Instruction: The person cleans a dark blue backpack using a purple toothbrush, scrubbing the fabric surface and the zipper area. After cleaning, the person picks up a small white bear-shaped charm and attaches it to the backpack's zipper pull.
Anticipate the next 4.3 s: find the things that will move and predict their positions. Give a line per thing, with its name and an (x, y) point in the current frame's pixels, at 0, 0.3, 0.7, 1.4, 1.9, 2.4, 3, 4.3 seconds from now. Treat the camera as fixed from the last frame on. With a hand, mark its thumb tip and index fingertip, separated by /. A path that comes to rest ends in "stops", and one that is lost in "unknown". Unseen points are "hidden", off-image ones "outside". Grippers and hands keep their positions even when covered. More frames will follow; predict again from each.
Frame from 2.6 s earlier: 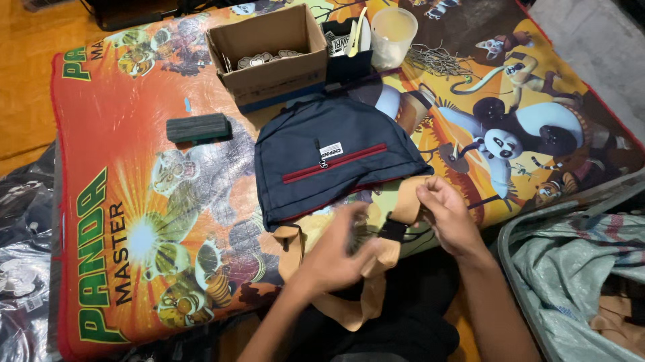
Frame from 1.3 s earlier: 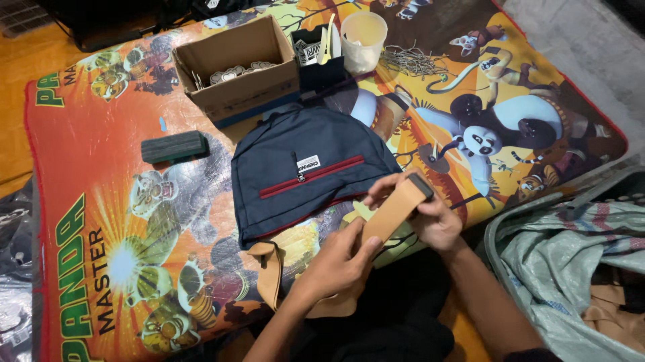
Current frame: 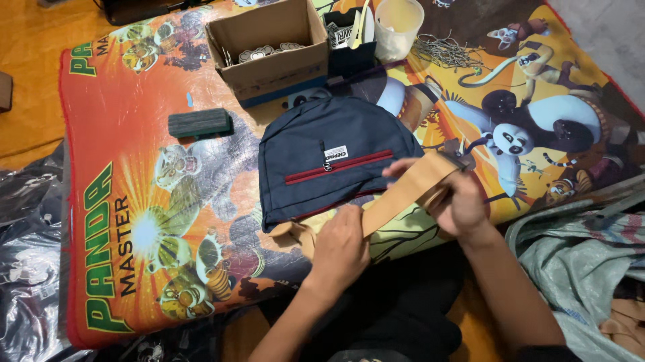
dark blue backpack with red zipper and tan strap: (338, 156) (333, 157) (330, 160) (337, 165) (336, 164) (337, 162) (348, 160) (358, 164)
left hand: (362, 237)/(361, 217) (356, 240)/(353, 222) (324, 229)/(325, 219) (331, 237)/(331, 213) (335, 240)/(328, 211) (327, 217)/(320, 199) (330, 198)/(324, 196) (313, 235)/(304, 204)
right hand: (429, 174)/(401, 168) (441, 176)/(430, 159) (395, 217)/(401, 185) (400, 210)/(405, 184) (405, 190)/(408, 169) (359, 221)/(376, 193) (355, 214)/(353, 207) (359, 213)/(355, 209)

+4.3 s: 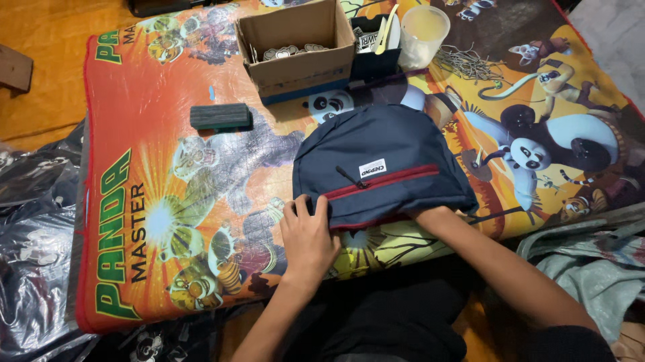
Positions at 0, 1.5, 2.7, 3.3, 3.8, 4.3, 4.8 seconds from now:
dark blue backpack with red zipper and tan strap: (378, 169) (364, 180) (359, 190) (358, 192) stops
purple toothbrush: hidden hidden hidden (348, 141) (335, 140) (341, 142) (337, 160)
left hand: (329, 236)/(322, 204) (329, 213)/(335, 175) (337, 188)/(326, 152) (329, 178)/(325, 154) (312, 165)/(300, 164) (294, 163)/(291, 162) (295, 165)/(291, 163)
right hand: (376, 218)/(372, 214) (357, 215)/(347, 176) (387, 104)/(381, 81) (356, 144)/(352, 137) (344, 142)/(340, 135) (350, 141)/(357, 150) (345, 156)/(354, 160)

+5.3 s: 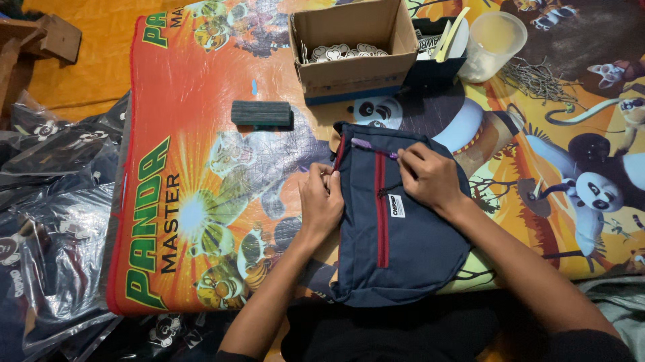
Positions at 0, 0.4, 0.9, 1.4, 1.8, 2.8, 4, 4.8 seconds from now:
purple toothbrush: (389, 154) (390, 156) (389, 176) (383, 198) (388, 191) (383, 236) (407, 262) (410, 274)
left hand: (336, 175)/(332, 174) (338, 175)/(333, 174) (343, 198)/(341, 178) (335, 193)/(336, 178) (334, 192)/(337, 179) (335, 211)/(336, 186) (337, 232)/(337, 213) (387, 250)/(411, 229)
right hand: (398, 156)/(405, 167) (399, 158)/(404, 165) (406, 182)/(402, 184) (401, 199)/(405, 208) (406, 197)/(407, 206) (400, 229)/(403, 238) (431, 256)/(438, 261) (429, 276)/(434, 279)

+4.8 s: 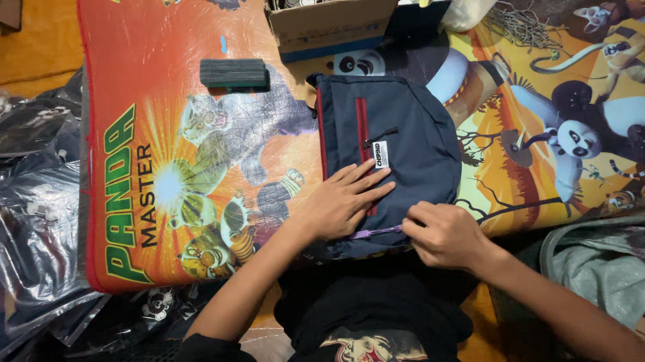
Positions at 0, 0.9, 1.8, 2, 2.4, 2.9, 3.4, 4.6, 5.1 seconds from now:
purple toothbrush: (393, 229) (473, 201) (446, 131) (422, 103) (459, 181) (469, 241) (469, 258) (438, 216) (485, 177)
left hand: (370, 208)/(393, 185) (409, 211)/(426, 188) (410, 202)/(429, 170) (408, 202)/(429, 172) (409, 205)/(428, 171) (411, 200)/(426, 165) (431, 212)/(421, 198) (418, 196)/(401, 206) (418, 198)/(399, 207)
right hand: (411, 230)/(417, 232) (499, 215)/(497, 210) (453, 155)/(452, 144) (429, 124)/(427, 109) (472, 201)/(471, 195) (486, 255)/(482, 258) (482, 273)/(480, 272) (463, 213)/(459, 216) (511, 192)/(495, 179)

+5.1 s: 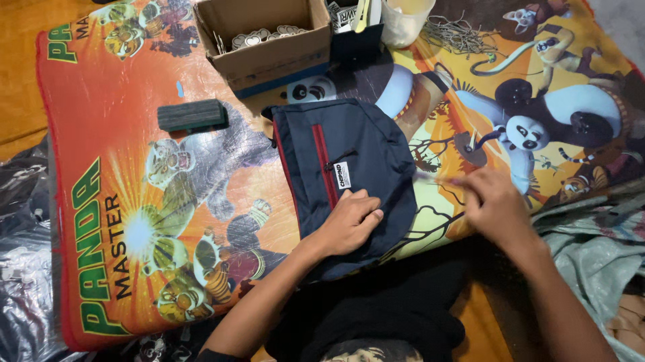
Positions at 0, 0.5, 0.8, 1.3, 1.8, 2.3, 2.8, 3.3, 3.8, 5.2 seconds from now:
dark blue backpack with red zipper and tan strap: (345, 183) (345, 185) (346, 185) (344, 185) (341, 186) (344, 185) (340, 190) (332, 201) stops
purple toothbrush: (445, 181) (479, 218) (462, 232) (446, 221) (415, 197) (456, 233) (448, 216) (437, 178) (402, 141) (406, 216)
left hand: (381, 211)/(366, 223) (402, 203)/(388, 206) (391, 177)/(426, 152) (391, 179)/(420, 169) (380, 177)/(398, 165) (379, 164)/(412, 141) (352, 140)/(366, 109) (364, 145)/(364, 136) (351, 151)/(347, 149) (347, 148)/(343, 144)
right hand: (472, 191)/(454, 181) (492, 230)/(489, 225) (474, 246)/(467, 238) (455, 233)/(449, 228) (423, 211)/(422, 204) (467, 250)/(462, 247) (459, 231)/(455, 232) (437, 190)/(441, 181) (414, 150)/(407, 146) (409, 217)/(404, 217)

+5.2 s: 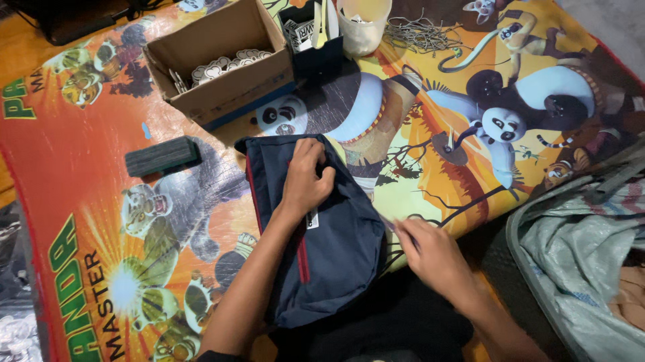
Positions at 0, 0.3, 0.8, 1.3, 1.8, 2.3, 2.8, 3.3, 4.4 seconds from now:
purple toothbrush: (395, 229) (407, 259) (393, 230) (367, 191) (422, 192) (343, 135) (323, 133) (389, 150) (443, 221)
left hand: (326, 169)/(320, 166) (323, 167)/(315, 165) (325, 168)/(317, 165) (332, 166)/(322, 165) (327, 170)/(329, 156) (332, 171)/(331, 170) (333, 174)/(335, 172) (331, 173)/(334, 169) (343, 189)/(343, 161)
right hand: (398, 231)/(393, 231) (414, 268)/(411, 268) (397, 235)/(396, 236) (373, 196)/(373, 195) (431, 201)/(431, 199) (344, 139)/(343, 140) (333, 134)/(333, 132) (398, 150)/(406, 155) (454, 231)/(451, 226)

